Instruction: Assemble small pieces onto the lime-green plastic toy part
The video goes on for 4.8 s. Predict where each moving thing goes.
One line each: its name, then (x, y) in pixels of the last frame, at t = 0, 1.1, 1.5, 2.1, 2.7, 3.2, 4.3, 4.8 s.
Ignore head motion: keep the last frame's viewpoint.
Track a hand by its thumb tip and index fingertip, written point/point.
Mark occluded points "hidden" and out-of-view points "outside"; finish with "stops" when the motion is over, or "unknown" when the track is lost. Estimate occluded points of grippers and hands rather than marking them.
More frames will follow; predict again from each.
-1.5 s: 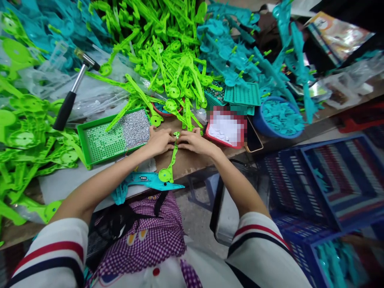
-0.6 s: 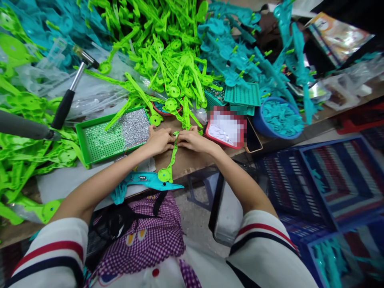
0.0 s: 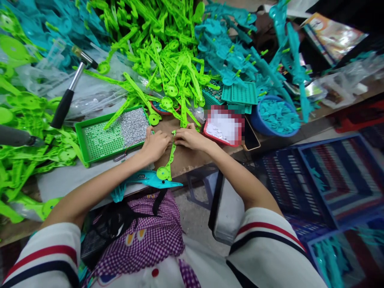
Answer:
left hand: (169, 142)/(168, 145) (168, 155)/(172, 155) (165, 153)/(171, 151) (171, 160)/(169, 157) (171, 159)/(166, 161) (171, 160)/(168, 160) (170, 159)/(175, 153) (170, 159)/(174, 153)

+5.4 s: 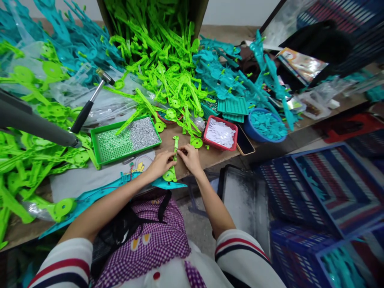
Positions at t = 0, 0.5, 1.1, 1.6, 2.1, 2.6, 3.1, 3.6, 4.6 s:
thin rubber band: (176, 153) hidden hidden hidden hidden hidden hidden hidden (170, 164)
left hand: (175, 162)/(178, 154) (175, 162)/(177, 158) (175, 161)/(176, 158) (175, 162)/(175, 159) (175, 161)/(176, 159) (170, 161)/(177, 157) (171, 167)/(171, 167) (170, 172)/(173, 172) (160, 175)/(171, 169)
right hand: (178, 150)/(176, 151) (178, 156)/(174, 152) (178, 155)/(175, 151) (179, 152)/(175, 150) (181, 153)/(175, 149) (176, 152)/(176, 149) (176, 152)/(176, 150) (175, 152)/(175, 150) (174, 162)/(169, 156)

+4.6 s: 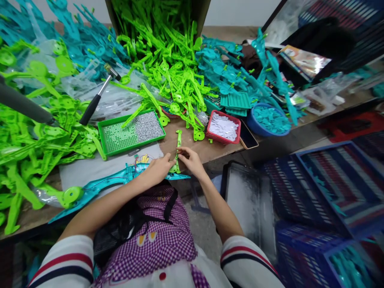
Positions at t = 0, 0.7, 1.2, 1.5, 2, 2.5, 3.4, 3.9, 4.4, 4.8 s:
long teal toy bow body: (130, 173) (130, 173) (130, 174) (130, 173) (129, 174) (125, 172) (130, 184) (114, 177) stops
thin rubber band: (175, 156) (176, 156) (173, 160) (171, 160) (169, 161) (162, 166) hidden hidden hidden hidden
left hand: (166, 166)/(176, 162) (167, 165)/(175, 161) (161, 170)/(165, 170) (157, 170)/(163, 170) (158, 175)/(162, 174) (155, 172)/(161, 171) (151, 166)/(157, 171) (155, 168)/(156, 171) (155, 165)/(159, 170) (153, 165)/(158, 169)
right hand: (179, 155)/(174, 149) (178, 156)/(174, 149) (178, 156)/(173, 156) (178, 159)/(171, 159) (174, 161)/(173, 160) (168, 169)/(161, 167) (164, 173)/(160, 172) (161, 146)/(152, 143) (205, 113)/(204, 111) (206, 120)/(207, 117)

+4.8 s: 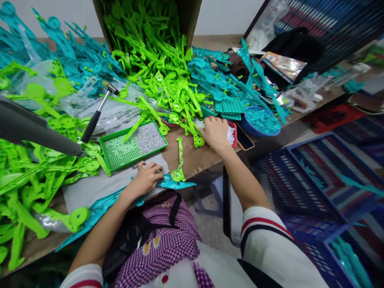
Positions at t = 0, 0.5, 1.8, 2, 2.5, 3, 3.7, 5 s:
lime-green toy arm cover: (194, 132) (194, 132) (194, 132) (194, 132) (194, 132) (194, 132) (200, 122) (184, 169)
clear plastic blade: (200, 125) (201, 150) (185, 161) (185, 161) (185, 165) (185, 165) (186, 161) hidden
long teal toy bow body: (120, 194) (142, 194) stops
left hand: (157, 177)/(162, 181) (155, 176)/(162, 181) (174, 178)/(179, 169) (174, 178)/(179, 170) (174, 178)/(179, 173) (173, 178)/(178, 173) (173, 178)/(179, 170) (183, 185)/(179, 174)
right hand: (204, 129)/(205, 126) (201, 163)/(197, 162) (184, 170)/(185, 163) (189, 153)/(187, 149) (183, 150)/(178, 145) (183, 150)/(178, 145) (198, 131)/(197, 126) (185, 152)/(180, 145)

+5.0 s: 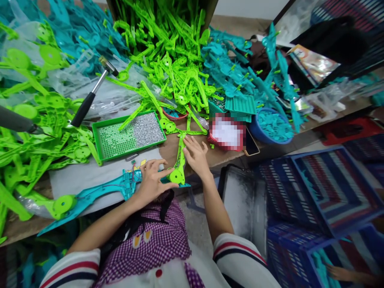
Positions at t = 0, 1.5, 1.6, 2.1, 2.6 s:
lime-green toy arm cover: (181, 166) (177, 157) (176, 155) stops
clear plastic blade: hidden (181, 160) (181, 156) (180, 152) (181, 151)
left hand: (177, 184)/(174, 172) (174, 167)/(172, 164) stops
right hand: (184, 149)/(180, 140) (180, 137)/(176, 130) (179, 136)/(176, 129) (172, 167)/(185, 178) (169, 172)/(182, 176)

